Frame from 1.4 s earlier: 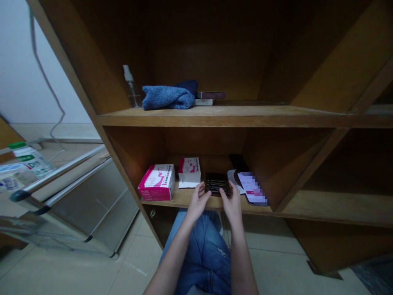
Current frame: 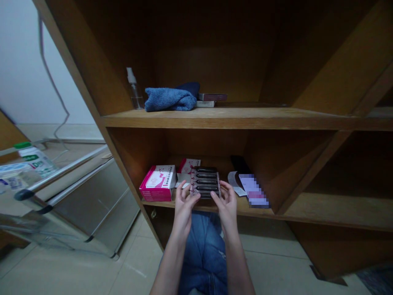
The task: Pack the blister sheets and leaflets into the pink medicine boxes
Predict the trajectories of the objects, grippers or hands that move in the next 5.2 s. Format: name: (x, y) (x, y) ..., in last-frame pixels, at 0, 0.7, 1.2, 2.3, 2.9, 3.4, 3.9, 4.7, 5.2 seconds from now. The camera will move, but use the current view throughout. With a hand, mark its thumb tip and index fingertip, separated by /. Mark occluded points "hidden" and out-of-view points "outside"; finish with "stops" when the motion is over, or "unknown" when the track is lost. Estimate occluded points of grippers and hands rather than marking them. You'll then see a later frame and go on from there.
dark brown blister sheets: (205, 182) (208, 197) (205, 189) (204, 190) (206, 200) (207, 195) (206, 200) (210, 204) (213, 206)
white folded leaflet: (235, 184) (235, 184) (235, 184) (235, 184) (235, 184) (235, 184) (235, 184) (235, 183) (218, 182)
left hand: (199, 193)/(186, 181) (200, 203)/(192, 185) (194, 202)/(189, 183) (198, 200)/(192, 187) (195, 206)/(190, 193) (198, 205)/(192, 189) (200, 201)/(195, 190) (204, 206)/(202, 192) (203, 205)/(203, 203)
right hand: (213, 192)/(220, 182) (207, 204)/(215, 184) (207, 202)/(223, 176) (209, 201)/(220, 178) (206, 208)/(213, 183) (207, 207)/(211, 189) (214, 196)/(215, 182) (235, 193)/(238, 190) (230, 191)/(230, 191)

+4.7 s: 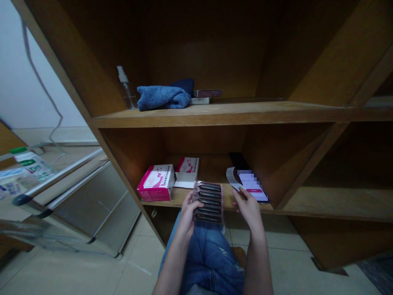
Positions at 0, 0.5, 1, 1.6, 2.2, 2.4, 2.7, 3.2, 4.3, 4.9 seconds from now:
dark brown blister sheets: (208, 202) (211, 204) (206, 202) (207, 206) (205, 205) (201, 204) (195, 203) (189, 201) (201, 212) (203, 215)
white folded leaflet: (233, 179) (216, 179) (204, 177) (207, 190) (204, 189) (199, 188) (191, 188) (185, 189) (200, 197) (203, 200)
pink and white medicine box: (187, 169) (187, 169) (187, 169) (187, 169) (187, 169) (187, 169) (187, 169) (187, 167) (203, 173) (200, 175)
left hand: (202, 204)/(200, 190) (201, 203)/(201, 201) (195, 197)/(199, 195) (195, 193)/(198, 190) (201, 197)/(198, 188) (196, 195)/(194, 188) (189, 194)/(188, 188) (183, 195)/(183, 190) (197, 201)/(197, 199) (199, 203)/(197, 192)
right hand: (233, 190)/(237, 187) (228, 188)/(229, 188) (215, 191)/(218, 188) (215, 191)/(217, 189) (212, 192)/(214, 190) (209, 196)/(212, 194) (204, 203)/(206, 198) (196, 181)/(194, 174) (220, 186)/(216, 185) (219, 189)/(216, 187)

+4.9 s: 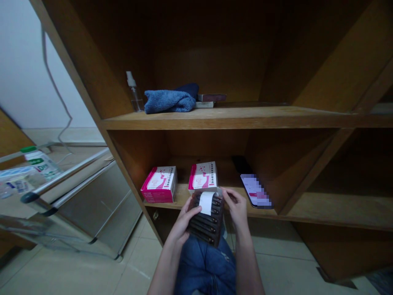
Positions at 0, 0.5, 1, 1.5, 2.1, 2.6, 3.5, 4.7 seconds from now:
dark brown blister sheets: (206, 218) (212, 229) (204, 222) (201, 215) (200, 202) (200, 199) (202, 196) (210, 187)
white folded leaflet: (206, 202) (212, 211) (204, 205) (199, 201) (200, 191) hidden hidden hidden
left hand: (202, 205)/(200, 194) (206, 214)/(203, 194) (199, 208)/(199, 197) (196, 202)/(197, 201) (202, 209)/(196, 193) (198, 207)/(184, 187) (200, 202)/(192, 188) (207, 204)/(201, 189)

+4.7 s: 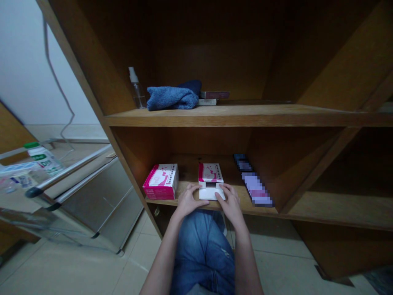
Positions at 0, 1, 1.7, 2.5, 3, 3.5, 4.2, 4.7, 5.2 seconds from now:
pink and white medicine box: (211, 175) (211, 175) (211, 175) (210, 175) (209, 175) (180, 171) (156, 173) (157, 172) (164, 172)
stack of pink and white medicine boxes: (161, 181) (161, 181) (161, 181) (161, 181) (161, 181) (161, 181) (161, 181) (159, 193) (165, 192)
left hand: (208, 201)/(203, 186) (204, 183)/(200, 184) (204, 181)/(200, 184) (204, 182)/(200, 180) (207, 179)/(197, 165) (180, 177)/(157, 163) (155, 188)/(136, 182) (131, 183)/(150, 180) (151, 181)/(156, 177)
right hand: (217, 193)/(218, 185) (221, 189)/(220, 184) (219, 190)/(220, 182) (216, 191)/(217, 182) (216, 190)/(216, 183) (191, 202)/(188, 190) (162, 210)/(161, 190) (180, 176)/(182, 169) (172, 168)/(174, 160)

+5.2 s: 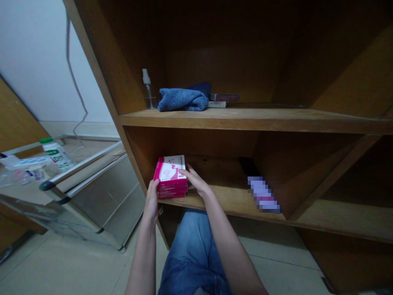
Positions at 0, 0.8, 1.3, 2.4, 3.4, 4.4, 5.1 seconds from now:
pink and white medicine box: (171, 172) (184, 180) (183, 185) (177, 179) (170, 166) stops
stack of pink and white medicine boxes: (172, 192) (186, 160) (185, 163) (181, 160) (171, 187) stops
left hand: (158, 179)/(163, 177) (176, 191)/(171, 169) (180, 191)/(180, 180) (173, 179)/(171, 173) (159, 162)/(167, 168) (193, 233)/(194, 231) (200, 238)/(200, 236)
right hand: (180, 168)/(181, 161) (191, 188)/(200, 162) (188, 197)/(198, 166) (185, 180)/(186, 165) (183, 173)/(180, 169) (234, 168)/(238, 163) (231, 164)/(233, 159)

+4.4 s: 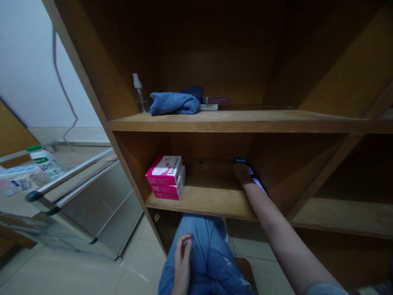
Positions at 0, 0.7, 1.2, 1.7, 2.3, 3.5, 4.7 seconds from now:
left hand: (189, 239)/(190, 237) (197, 243)/(197, 241) (203, 236)/(201, 241) (207, 231)/(207, 234) stops
right hand: (229, 169)/(233, 165) (227, 166)/(229, 161) (217, 170)/(218, 166) (206, 226)/(202, 227) (209, 230)/(206, 234) (206, 231)/(203, 226) (208, 229)/(207, 222)

